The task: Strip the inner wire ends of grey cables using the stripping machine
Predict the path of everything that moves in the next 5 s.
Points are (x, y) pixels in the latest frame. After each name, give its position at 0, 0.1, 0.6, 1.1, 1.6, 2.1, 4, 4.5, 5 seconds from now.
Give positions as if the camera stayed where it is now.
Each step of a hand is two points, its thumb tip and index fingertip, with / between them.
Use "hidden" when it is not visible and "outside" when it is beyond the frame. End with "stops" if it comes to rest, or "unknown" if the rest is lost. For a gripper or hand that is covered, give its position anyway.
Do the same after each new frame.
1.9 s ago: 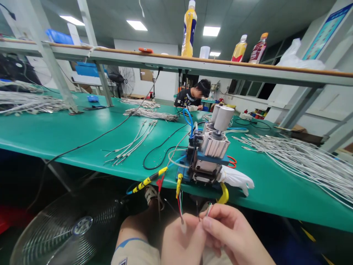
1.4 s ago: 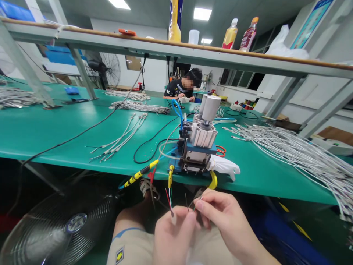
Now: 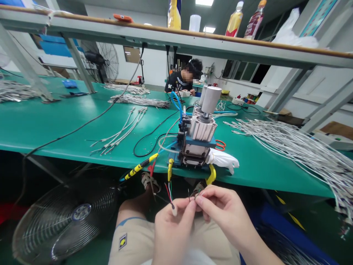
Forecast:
grey cable with coloured inner wires: (174, 211) (175, 214) (174, 211) (176, 205) (180, 215) (180, 210) hidden (190, 219) (186, 211)
right hand: (195, 197)/(197, 203) (195, 198)/(198, 204) (197, 195)/(200, 202) (195, 199)/(197, 205) (195, 198)/(198, 204) (197, 196)/(201, 202) (198, 198)/(202, 199) (206, 193)/(209, 203) (205, 192)/(209, 200)

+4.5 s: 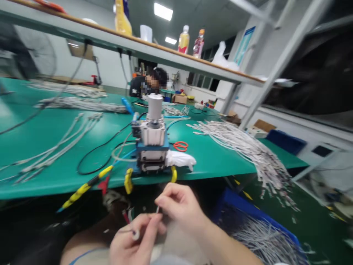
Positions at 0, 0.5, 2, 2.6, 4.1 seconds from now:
grey cable with coloured inner wires: (136, 235) (138, 226) (132, 220) (134, 215) (136, 208)
right hand: (154, 200)/(161, 209) (155, 199)/(162, 206) (152, 189)/(151, 199) (148, 194)/(152, 198) (156, 185)/(154, 193)

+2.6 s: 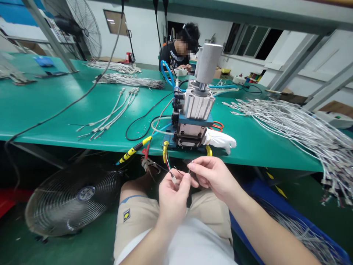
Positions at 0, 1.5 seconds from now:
right hand: (188, 164)/(191, 169) (195, 158)/(191, 165)

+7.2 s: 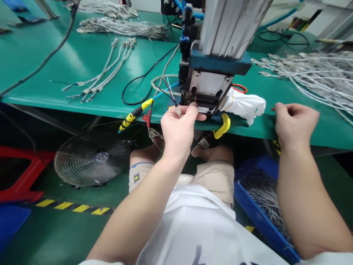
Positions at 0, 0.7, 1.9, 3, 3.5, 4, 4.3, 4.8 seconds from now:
grey cable with coloured inner wires: (178, 111) (178, 130) (177, 158) (179, 165) (179, 159) (178, 158) (179, 159) (186, 162)
left hand: (196, 102)/(196, 113) (199, 119)/(197, 129) (202, 154)/(200, 158) (201, 160)/(199, 160) (199, 153)/(196, 161) (202, 153)/(201, 164) (200, 155)/(199, 161) (204, 160)/(203, 167)
right hand: (276, 106)/(272, 108) (295, 106)/(286, 109) (204, 152)/(203, 159) (207, 147)/(207, 155) (204, 142)/(200, 148) (204, 146)/(204, 159) (203, 144)/(200, 150) (211, 151)/(212, 159)

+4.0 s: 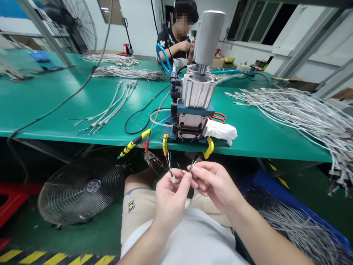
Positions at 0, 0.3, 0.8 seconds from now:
grey cable with coloured inner wires: (173, 179) (174, 179) (180, 182)
right hand: (192, 167)/(193, 178) (192, 165)/(191, 171) (198, 171)/(200, 177)

